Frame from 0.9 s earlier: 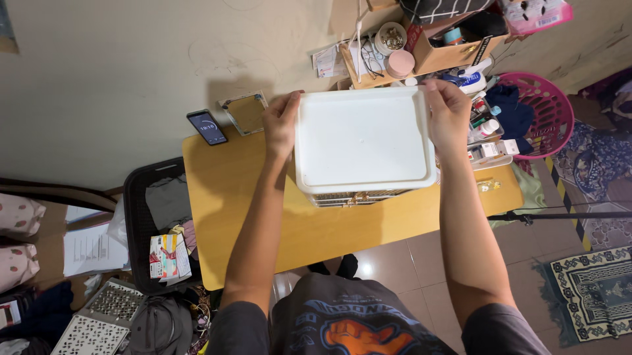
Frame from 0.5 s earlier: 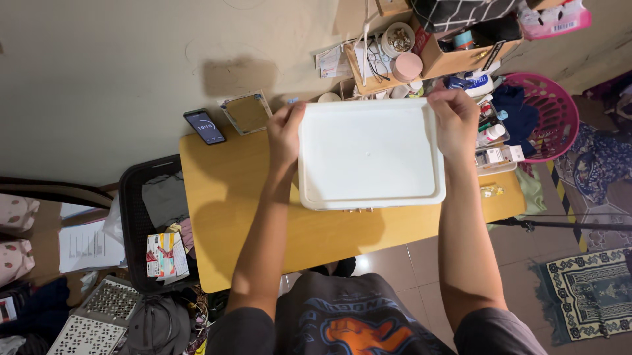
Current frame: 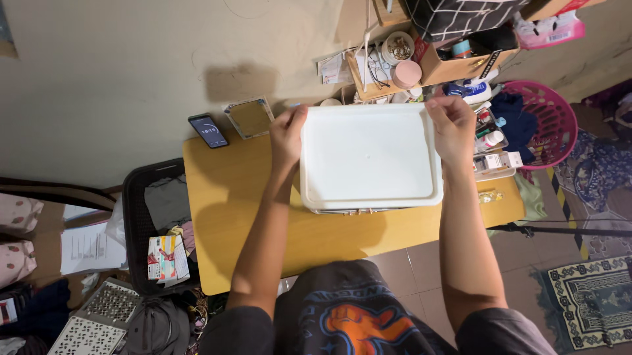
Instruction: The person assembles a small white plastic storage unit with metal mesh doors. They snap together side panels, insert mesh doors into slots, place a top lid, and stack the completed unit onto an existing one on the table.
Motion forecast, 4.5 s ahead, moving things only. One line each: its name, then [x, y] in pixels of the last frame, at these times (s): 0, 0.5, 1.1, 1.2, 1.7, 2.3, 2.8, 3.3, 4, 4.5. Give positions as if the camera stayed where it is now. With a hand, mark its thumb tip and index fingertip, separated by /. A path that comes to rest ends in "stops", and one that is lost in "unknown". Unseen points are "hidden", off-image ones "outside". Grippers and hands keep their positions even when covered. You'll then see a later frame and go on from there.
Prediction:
white plastic storage unit with doors: [369, 159] [362, 153] [360, 150] [359, 150] [355, 148] [402, 161] [419, 164] [420, 165] [412, 180] [404, 169]
left hand: [303, 108]/[312, 109] [297, 148]/[294, 126] [293, 148]/[294, 127] [282, 149]/[291, 130] [294, 177]/[306, 168] [334, 173]/[346, 169] [346, 175]/[359, 172] [354, 190]/[359, 176] [355, 179]/[347, 193] [336, 178]/[347, 180]
right hand: [430, 101]/[431, 103] [431, 153]/[430, 128] [428, 149]/[429, 125] [433, 150]/[430, 130] [414, 180]/[398, 177] [448, 206]/[432, 199] [460, 219]/[446, 206] [426, 215]/[434, 203] [440, 212]/[435, 214] [422, 212]/[424, 205]

